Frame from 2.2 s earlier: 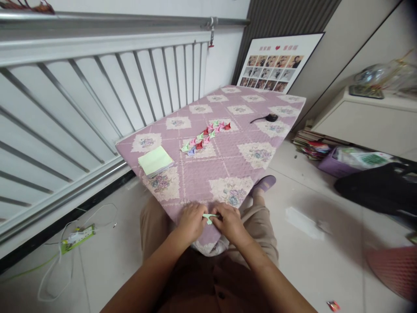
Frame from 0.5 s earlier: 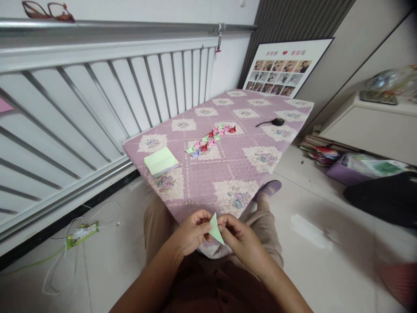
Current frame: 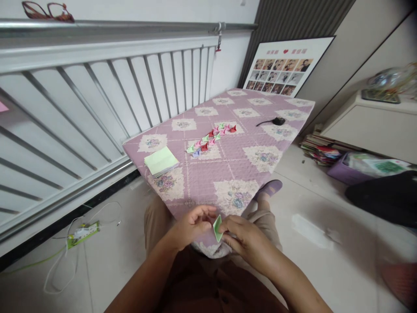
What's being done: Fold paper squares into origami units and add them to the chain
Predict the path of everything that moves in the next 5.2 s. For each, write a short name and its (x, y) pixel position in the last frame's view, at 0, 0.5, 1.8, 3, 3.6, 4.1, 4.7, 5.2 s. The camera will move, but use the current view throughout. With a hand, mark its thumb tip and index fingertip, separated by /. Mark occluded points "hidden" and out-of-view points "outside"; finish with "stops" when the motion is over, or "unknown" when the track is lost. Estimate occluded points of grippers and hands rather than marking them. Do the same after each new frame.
folded green origami unit: (218, 228) (219, 229) (218, 216) (219, 214) stops
left hand: (215, 226)/(217, 213) (218, 231)/(215, 233) (211, 218)/(212, 211) (218, 223)/(219, 214) (215, 210)/(215, 211) (214, 212)/(215, 215) (214, 215)/(215, 218) (214, 220)/(220, 215)
right hand: (220, 234)/(217, 237) (223, 231)/(227, 238) (219, 208)/(219, 213) (223, 210)/(220, 210) (226, 211)/(223, 213) (224, 212)/(224, 217) (224, 217)/(222, 222) (228, 224)/(219, 216)

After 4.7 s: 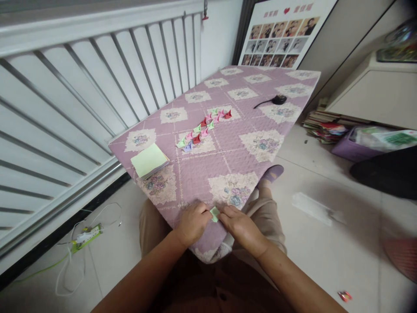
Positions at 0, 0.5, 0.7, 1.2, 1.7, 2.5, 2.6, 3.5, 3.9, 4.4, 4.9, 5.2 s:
left hand: (208, 216)/(210, 218) (209, 222)/(216, 216) (208, 227)/(216, 217) (206, 224)/(211, 216) (207, 219)/(211, 217) (211, 215)/(211, 210) (211, 215)/(211, 210) (209, 221)/(209, 221) (210, 219)/(209, 222) (209, 216)/(207, 221) (209, 215)/(205, 218) (209, 217)/(205, 216)
right hand: (220, 219)/(218, 223) (224, 225)/(214, 217) (227, 228)/(216, 217) (227, 227)/(218, 216) (227, 225)/(217, 215) (220, 214)/(217, 210) (220, 214)/(219, 213) (216, 220)/(215, 222) (218, 219)/(218, 221) (218, 214)/(222, 221) stops

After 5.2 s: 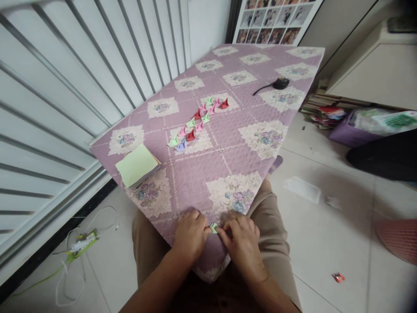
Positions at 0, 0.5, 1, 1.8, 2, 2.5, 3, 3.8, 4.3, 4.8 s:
folded green origami unit: (213, 228) (214, 229) (216, 235) (215, 239) (216, 235) (218, 230) (214, 228) (207, 228) (209, 226) (216, 180)
left hand: (209, 228)/(205, 227) (210, 232)/(208, 230) (211, 238)/(210, 235) (210, 235)/(211, 238) (206, 230)/(209, 234) (202, 225)/(204, 224) (203, 228)/(209, 225) (201, 228)/(206, 222) (202, 227)/(205, 229) (206, 184)/(209, 185)
right hand: (218, 226)/(225, 232) (219, 229)/(222, 225) (221, 238)/(221, 234) (219, 235)/(220, 241) (224, 235)/(225, 240) (232, 232)/(230, 234) (227, 227)/(221, 224) (214, 223)/(209, 220) (215, 222)/(211, 220) (247, 159)/(251, 151)

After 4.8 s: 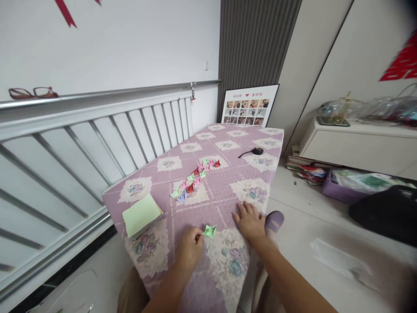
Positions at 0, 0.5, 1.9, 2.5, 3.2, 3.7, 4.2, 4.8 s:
folded green origami unit: (209, 231) (217, 176) (216, 170) stops
left hand: (200, 236)/(203, 237) (213, 180)/(214, 180) (214, 172)/(214, 174) (214, 172)/(214, 174) (215, 178)/(215, 176) unknown
right hand: (236, 212)/(239, 204) (239, 213)/(241, 205) (239, 214)/(240, 207) (239, 214)/(240, 207) (240, 214)/(240, 207) (238, 212)/(240, 205) (220, 231)/(222, 218) (209, 247)/(211, 232)

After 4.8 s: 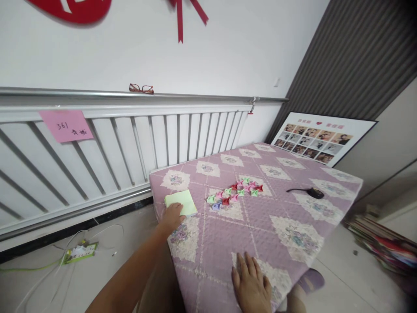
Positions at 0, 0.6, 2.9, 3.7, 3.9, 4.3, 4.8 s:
light green paper sheet: (180, 203) (178, 199) (177, 199) (223, 275) (223, 274) (224, 279) (223, 278)
left hand: (183, 216)/(184, 207) (183, 209)/(182, 204) (176, 202)/(178, 200) (209, 296)/(218, 286) (199, 278)/(205, 278) (202, 272)/(202, 263) outside/(225, 287)
right hand: (236, 270)/(239, 255) (236, 270)/(240, 256) (238, 273)/(239, 258) (240, 299)/(231, 289) (234, 295)/(232, 290) (238, 289)/(238, 287) (238, 289)/(239, 291)

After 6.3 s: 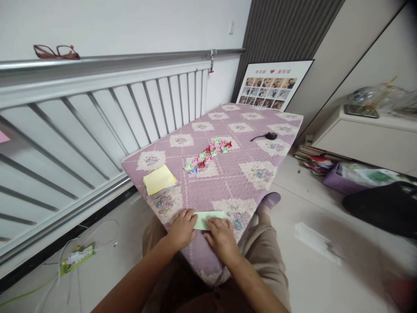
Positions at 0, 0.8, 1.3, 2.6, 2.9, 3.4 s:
left hand: (195, 228)/(199, 217) (194, 231)/(192, 233) (194, 230)/(190, 231) (196, 235)/(196, 233) stops
right hand: (208, 230)/(205, 222) (211, 232)/(215, 236) (211, 230)/(216, 233) (211, 236)/(213, 234) (211, 236)/(214, 236) (212, 235)/(212, 237)

